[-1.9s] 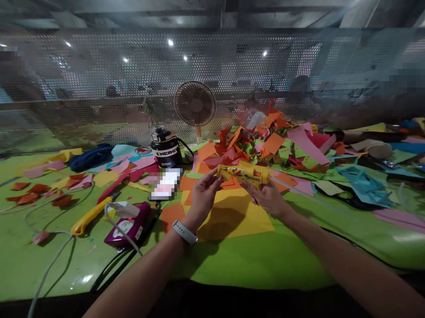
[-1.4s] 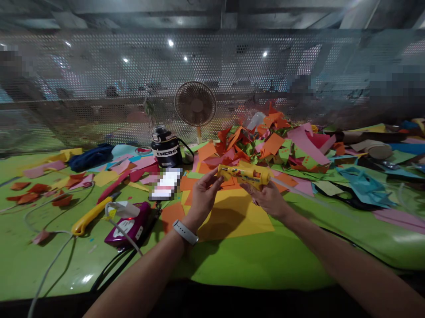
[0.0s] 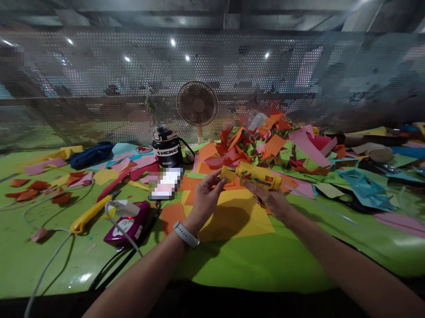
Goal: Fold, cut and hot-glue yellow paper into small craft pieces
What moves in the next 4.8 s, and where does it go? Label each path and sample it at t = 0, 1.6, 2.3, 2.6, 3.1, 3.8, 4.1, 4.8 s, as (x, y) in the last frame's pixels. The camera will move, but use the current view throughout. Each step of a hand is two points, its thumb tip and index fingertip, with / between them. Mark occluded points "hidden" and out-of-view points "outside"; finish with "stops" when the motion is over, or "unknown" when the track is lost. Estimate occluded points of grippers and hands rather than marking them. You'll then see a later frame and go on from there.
yellow hot glue gun: (260, 178) (258, 184) (312, 197) (318, 208) (311, 211) (308, 208) stops
small notched yellow paper piece: (228, 174) (229, 174) (230, 175) (232, 177) (221, 161) (209, 164) stops
left hand: (229, 179)/(225, 170) (226, 180)/(224, 171) (223, 178)/(216, 172) (224, 179)/(218, 175) (211, 168)/(207, 163) (200, 169)/(196, 164) stops
right hand: (243, 183)/(241, 182) (244, 185)/(250, 189) (308, 207)/(310, 196) (318, 217)/(316, 206) (318, 218)/(311, 206) (235, 210)/(232, 190) (216, 204)/(217, 189) (226, 179)/(220, 181)

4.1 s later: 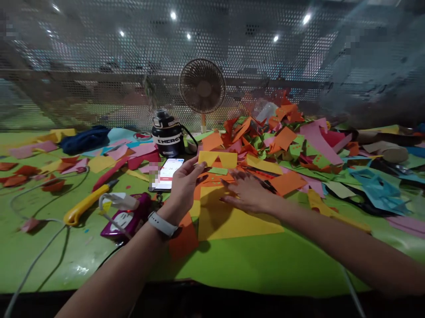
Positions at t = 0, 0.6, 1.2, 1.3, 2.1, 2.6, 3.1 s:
small notched yellow paper piece: (218, 159) (215, 159) (229, 177) (227, 176) (226, 175) (233, 181) (234, 182)
left hand: (208, 163)/(203, 157) (206, 163)/(202, 156) (226, 181)/(222, 174) (226, 181)/(222, 174) (232, 181)/(227, 173) (234, 184)/(233, 181) (239, 186)/(238, 180)
right hand: (221, 200)/(221, 183) (233, 174)/(226, 175) (240, 170)/(228, 166) (235, 172)/(225, 168) (230, 179)/(226, 164) (238, 174)/(234, 162) (236, 178)/(233, 164)

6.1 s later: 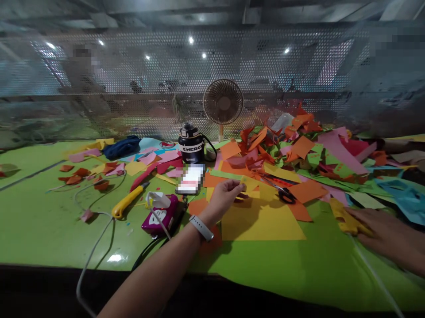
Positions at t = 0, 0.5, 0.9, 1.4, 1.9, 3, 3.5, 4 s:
yellow hot glue gun: (347, 221) (345, 220) (343, 176) (287, 187) (285, 188) stops
small notched yellow paper piece: (256, 187) (256, 187) (256, 186) (248, 182) stops
right hand: (352, 229)/(341, 215) (353, 227)/(344, 216) (330, 187)/(333, 183) (269, 195)/(276, 206) (269, 196)/(275, 208) (268, 196)/(270, 204) stops

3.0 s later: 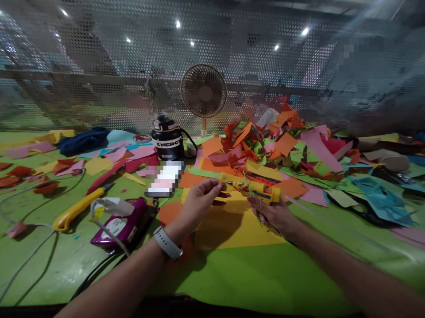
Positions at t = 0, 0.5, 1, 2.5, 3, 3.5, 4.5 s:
yellow hot glue gun: (262, 192) (262, 192) (263, 191) (263, 191) (262, 193) (261, 194) (310, 205)
small notched yellow paper piece: (228, 181) (228, 181) (228, 180) (228, 180) (229, 181) (229, 182) (219, 166)
left hand: (226, 184)/(226, 186) (227, 184)/(226, 187) (228, 184)/(226, 187) (228, 185)/(227, 187) (226, 187)/(227, 186) (225, 187)/(227, 188) (210, 173)/(205, 173)
right hand: (247, 198)/(250, 205) (247, 198)/(251, 206) (247, 200)/(250, 206) (247, 200)/(260, 214) (245, 202)/(248, 206) (244, 202)/(239, 197) (309, 215)/(306, 204)

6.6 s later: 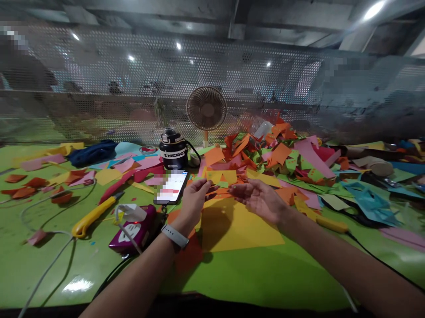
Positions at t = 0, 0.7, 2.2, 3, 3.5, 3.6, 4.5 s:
small notched yellow paper piece: (221, 177) (227, 184) (235, 187) (234, 191) stops
left hand: (216, 181)/(212, 182) (229, 189)/(227, 190) (234, 192)/(231, 193) (236, 193)/(232, 196) (236, 195)/(233, 198) stops
right hand: (246, 180)/(235, 188) (228, 196)/(224, 181) (238, 186)/(239, 174) (237, 189)/(237, 173) (238, 188)/(237, 174) stops

